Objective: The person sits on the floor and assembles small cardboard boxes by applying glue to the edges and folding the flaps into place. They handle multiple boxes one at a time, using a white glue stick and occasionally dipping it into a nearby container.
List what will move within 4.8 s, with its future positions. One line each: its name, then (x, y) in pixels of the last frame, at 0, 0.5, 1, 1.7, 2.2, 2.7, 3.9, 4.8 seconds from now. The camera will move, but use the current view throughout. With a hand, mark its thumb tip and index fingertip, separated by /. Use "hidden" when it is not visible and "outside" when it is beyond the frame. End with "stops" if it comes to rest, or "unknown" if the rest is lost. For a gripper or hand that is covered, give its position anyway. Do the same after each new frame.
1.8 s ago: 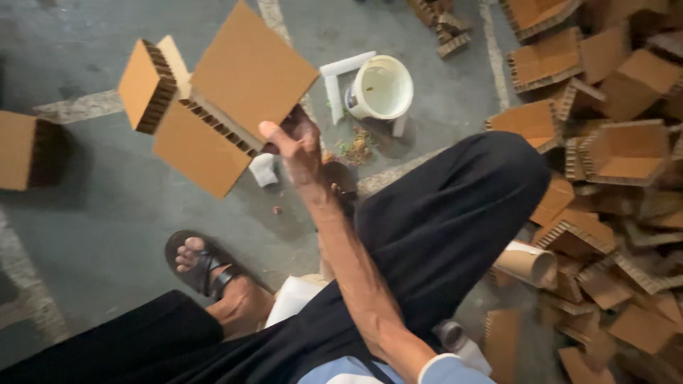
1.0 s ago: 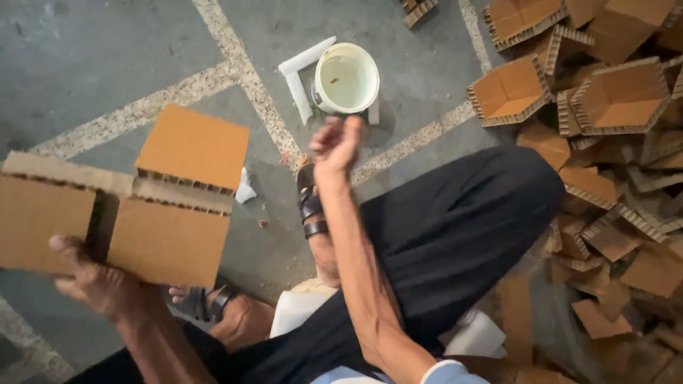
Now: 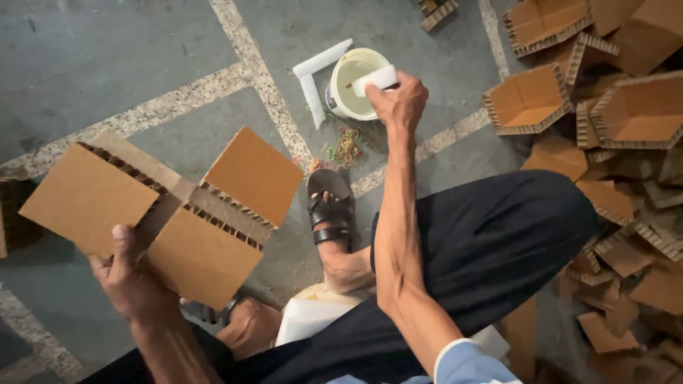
three-panel honeycomb cardboard piece: (176, 213) (167, 212) (160, 216) (91, 260) (86, 272) (84, 272) (133, 257) (139, 248)
white foam glue stick: (376, 81) (387, 73) (356, 99) (205, 251) (125, 230) (223, 274) (134, 275) (243, 246)
left hand: (122, 230)/(100, 211) (108, 231)/(83, 218) (98, 230)/(67, 212) (24, 303)/outside (26, 313)/(18, 281) outside/(9, 285) (81, 291)/(61, 260) (81, 284)/(53, 261)
right hand: (371, 78)/(384, 75) (386, 72)/(397, 75) (367, 84)/(361, 89) (222, 240)/(235, 219) (149, 224)/(150, 206) (245, 256)/(245, 237) (158, 258)/(158, 222) (261, 235)/(259, 211)

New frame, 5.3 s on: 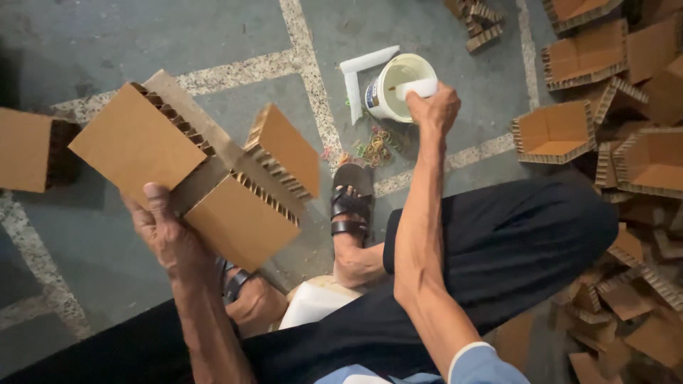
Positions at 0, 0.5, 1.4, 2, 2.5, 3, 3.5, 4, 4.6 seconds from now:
three-panel honeycomb cardboard piece: (213, 176) (218, 173) (211, 196) (203, 199) (220, 207) (229, 209) (235, 211) (240, 212) (225, 206)
white foam glue stick: (417, 90) (425, 84) (245, 150) (260, 166) (247, 123) (250, 83) (246, 85) (252, 88) (312, 146)
left hand: (147, 187)/(135, 156) (155, 190)/(153, 159) (166, 203)/(126, 175) (161, 208)/(130, 179) (177, 209)/(141, 175) (187, 211)/(157, 175) (192, 211)/(165, 174) (199, 210)/(162, 172) (172, 213)/(159, 186)
right hand: (414, 87)/(425, 84) (431, 77)/(436, 82) (234, 154)/(240, 127) (257, 174)/(260, 155) (242, 136)/(246, 111) (250, 107)/(258, 80) (246, 102)/(248, 82) (249, 106)/(254, 85) (308, 167)/(305, 142)

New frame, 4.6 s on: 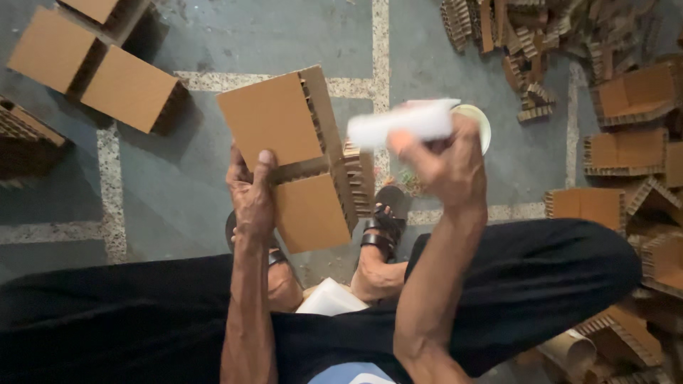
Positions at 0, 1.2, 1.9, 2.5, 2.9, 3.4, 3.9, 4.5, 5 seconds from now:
three-panel honeycomb cardboard piece: (304, 165) (289, 140) (283, 117) (284, 123) (276, 127) (270, 126) (266, 122) (274, 110) (283, 119)
white foam glue stick: (400, 125) (474, 137) (468, 140) (358, 126) (325, 81) (335, 153) (333, 142) (491, 121) (474, 128)
left hand: (265, 157)/(261, 134) (225, 149)/(245, 126) (259, 150)/(270, 128) (282, 158)/(278, 144) (285, 163)/(280, 146) (266, 162)/(269, 144) (261, 158)/(267, 137) (264, 150)/(239, 152) (265, 166)/(251, 171)
right hand: (394, 138)/(394, 122) (469, 139)/(481, 135) (473, 131)/(479, 142) (354, 136)/(360, 117) (319, 89)/(329, 69) (331, 161)/(338, 149) (328, 148)/(335, 139) (482, 118)/(492, 122) (468, 128)/(481, 130)

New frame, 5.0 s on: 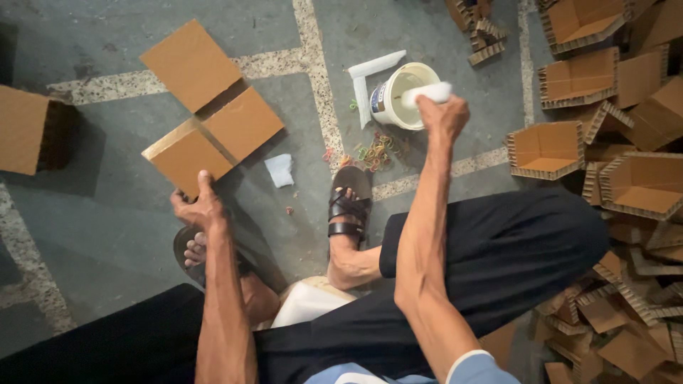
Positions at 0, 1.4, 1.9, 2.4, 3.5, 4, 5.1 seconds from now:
three-panel honeycomb cardboard piece: (211, 112) (207, 117) (214, 113) (219, 126) (225, 128) (224, 116) (226, 106)
white foam glue stick: (426, 95) (207, 114) (245, 145) (224, 120) (199, 73) (258, 68) (452, 97)
left hand: (203, 171)/(188, 179) (214, 167)/(204, 176) (217, 167)/(206, 176) (222, 177)/(207, 179) (225, 177)/(207, 178) (198, 163)/(163, 148) (230, 171)/(215, 152)
right hand: (420, 96)/(433, 95) (201, 117)/(208, 108) (238, 152)/(248, 147) (214, 121)/(224, 112) (197, 81)/(201, 75) (249, 69)/(254, 70) (446, 95)/(460, 100)

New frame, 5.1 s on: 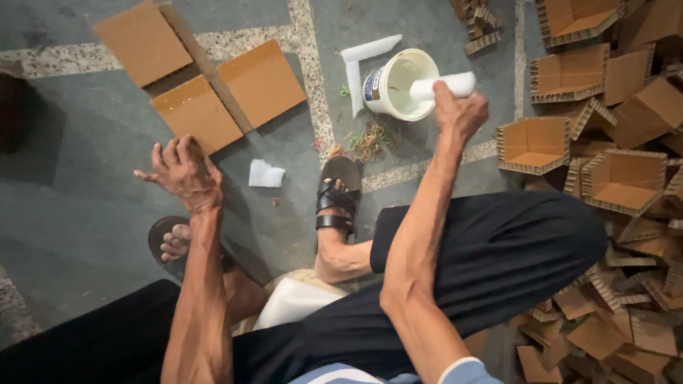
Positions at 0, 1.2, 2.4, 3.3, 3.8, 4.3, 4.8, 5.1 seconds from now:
white foam glue stick: (442, 87) (237, 91) (250, 105) (333, 72) (368, 72) (402, 97) (411, 102) (395, 104)
three-panel honeycomb cardboard piece: outside outside outside outside (2, 122) (202, 147) (202, 147) (210, 134)
left hand: (208, 162)/(191, 141) (204, 164)/(193, 144) (219, 163)/(193, 139) (2, 102)/outside (125, 120)/(3, 80) (156, 137)/(56, 123) (227, 182)/(153, 185) (224, 168)/(180, 178)
right hand: (437, 86)/(449, 91) (229, 91)/(236, 84) (244, 110)/(251, 104) (324, 72)/(331, 75) (358, 72)/(367, 68) (398, 100)/(409, 93) (416, 94)/(422, 98) (400, 95)/(395, 101)

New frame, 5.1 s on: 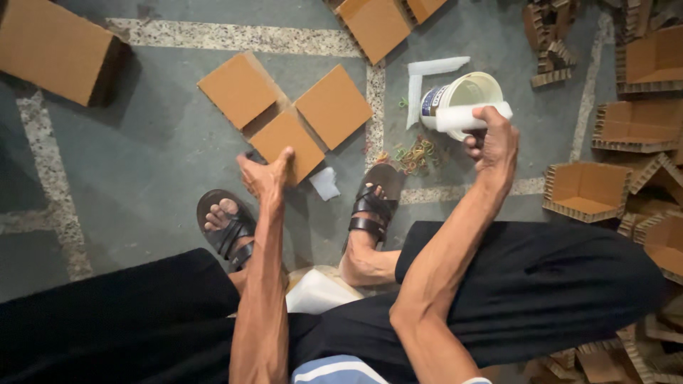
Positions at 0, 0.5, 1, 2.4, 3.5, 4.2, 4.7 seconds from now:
white foam glue stick: (473, 116) (328, 108) (320, 84) (324, 86) (479, 113) (479, 127) (330, 91)
three-panel honeycomb cardboard piece: (284, 115) (267, 98) (263, 95) (262, 94) (238, 122) (260, 105) (275, 109)
left hand: (289, 150)/(247, 151) (259, 123)/(248, 109) (252, 123)/(231, 96) (255, 126)/(232, 97) (193, 121)/(187, 111) (211, 100)/(200, 84) (241, 101)/(220, 77)
right hand: (480, 108)/(472, 113) (325, 113)/(332, 99) (322, 85)/(321, 79) (326, 90)/(330, 73) (477, 113)/(494, 109) (486, 115)/(482, 125) (321, 92)/(335, 80)

